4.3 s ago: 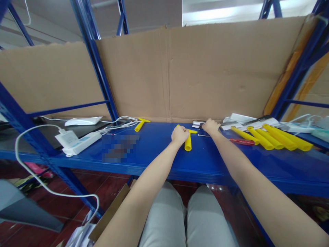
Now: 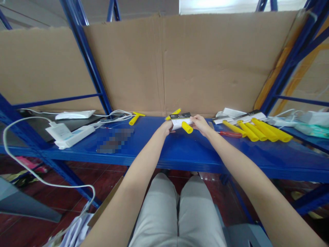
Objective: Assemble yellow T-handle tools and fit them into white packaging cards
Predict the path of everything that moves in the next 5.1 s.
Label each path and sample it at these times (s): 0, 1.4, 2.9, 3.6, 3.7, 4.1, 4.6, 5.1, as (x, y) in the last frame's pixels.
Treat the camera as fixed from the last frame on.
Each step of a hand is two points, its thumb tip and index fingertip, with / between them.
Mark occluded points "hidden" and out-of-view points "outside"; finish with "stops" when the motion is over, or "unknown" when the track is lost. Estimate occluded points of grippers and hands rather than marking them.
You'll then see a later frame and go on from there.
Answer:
yellow T-handle tool: (181, 122) (193, 115) (179, 124) (177, 128) (177, 128) (175, 130) (176, 132) (182, 133)
black and white packaging card: (180, 121) (191, 110) (174, 111) (170, 115) (170, 115) (166, 115) (169, 116) (177, 115)
left hand: (178, 119)/(180, 121) (175, 106)/(184, 118) (173, 111)/(176, 114) (168, 115)/(170, 115) (168, 115)/(169, 115) (166, 115)/(165, 115) (169, 116)/(170, 116) (176, 115)/(178, 117)
right hand: (190, 118)/(192, 118) (189, 112)/(195, 109) (177, 124)/(184, 109) (176, 131)/(175, 123) (175, 131)/(176, 125) (172, 133)/(177, 130) (172, 131)/(173, 124) (176, 129)/(179, 114)

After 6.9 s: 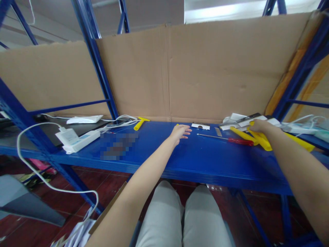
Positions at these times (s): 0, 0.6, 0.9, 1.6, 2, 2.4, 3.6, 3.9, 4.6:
yellow T-handle tool: (264, 133) (263, 134) (278, 137) stops
yellow T-handle tool: (140, 123) (140, 123) (140, 123) (140, 123) (140, 123) (140, 122) (155, 128) (162, 134) (166, 134)
left hand: (188, 127)/(190, 127) (182, 125)/(184, 124) (171, 124)/(173, 121) (172, 126)/(173, 123) (168, 128)/(170, 125) (148, 128)/(147, 123) (156, 129)/(156, 132) (166, 136)/(164, 138) (170, 134)/(166, 133)

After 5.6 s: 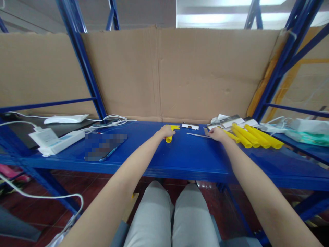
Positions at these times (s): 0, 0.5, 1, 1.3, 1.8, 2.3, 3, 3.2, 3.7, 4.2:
metal scraper blade: (206, 131) (206, 131) (206, 131) (204, 130) (203, 129) (197, 130) (185, 132) (183, 132) stops
left hand: (175, 133)/(170, 134) (175, 137)/(172, 137) (175, 140)/(175, 136) (176, 140)/(175, 136) (176, 140)/(175, 137) (176, 140)/(175, 137) (176, 139)/(177, 133) (176, 139)/(180, 132) (173, 139)/(180, 130) (173, 138)/(182, 132)

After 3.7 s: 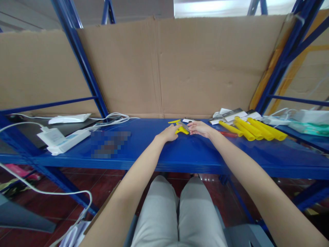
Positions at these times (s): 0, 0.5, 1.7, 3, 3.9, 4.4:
metal scraper blade: (184, 126) (185, 125) (187, 126) (187, 127) (189, 130) (189, 131)
left hand: (175, 134)/(182, 125) (176, 133)/(184, 127) (175, 133)/(185, 124) (178, 133)/(187, 129) (178, 136)/(189, 132) (180, 137)/(189, 131)
right hand: (189, 130)/(188, 125) (187, 130)/(189, 128) (187, 132)/(191, 130) (185, 131)/(192, 132) (189, 130)/(191, 132) (186, 130)/(190, 130)

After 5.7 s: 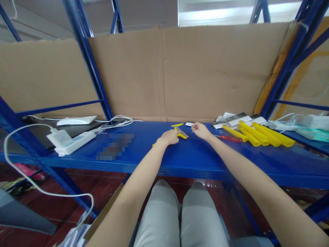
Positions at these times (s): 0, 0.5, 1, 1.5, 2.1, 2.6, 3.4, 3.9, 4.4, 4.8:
yellow T-handle tool: (171, 139) (165, 140) (165, 140) (166, 139) (177, 138) stops
metal scraper blade: (182, 132) (176, 133) (176, 132) (177, 133) (190, 132) hidden hidden hidden hidden hidden
small yellow clamp plate: (177, 125) (177, 125) (174, 127) (175, 122) (196, 124) (193, 129) (193, 132) (192, 133) stops
left hand: (176, 138)/(182, 133) (173, 138)/(173, 135) (173, 138)/(174, 134) (174, 138)/(175, 134) (183, 137)/(189, 132) (184, 138)/(191, 134) (186, 138)/(190, 132) (185, 139)/(188, 131) (185, 139)/(190, 132) (184, 139)/(189, 136)
right hand: (192, 128)/(191, 129) (180, 128)/(178, 126) (177, 128)/(177, 127) (176, 125)/(176, 126) (195, 122)/(193, 122) (192, 130)/(193, 129) (193, 131)/(193, 130) (191, 132)/(192, 131) stops

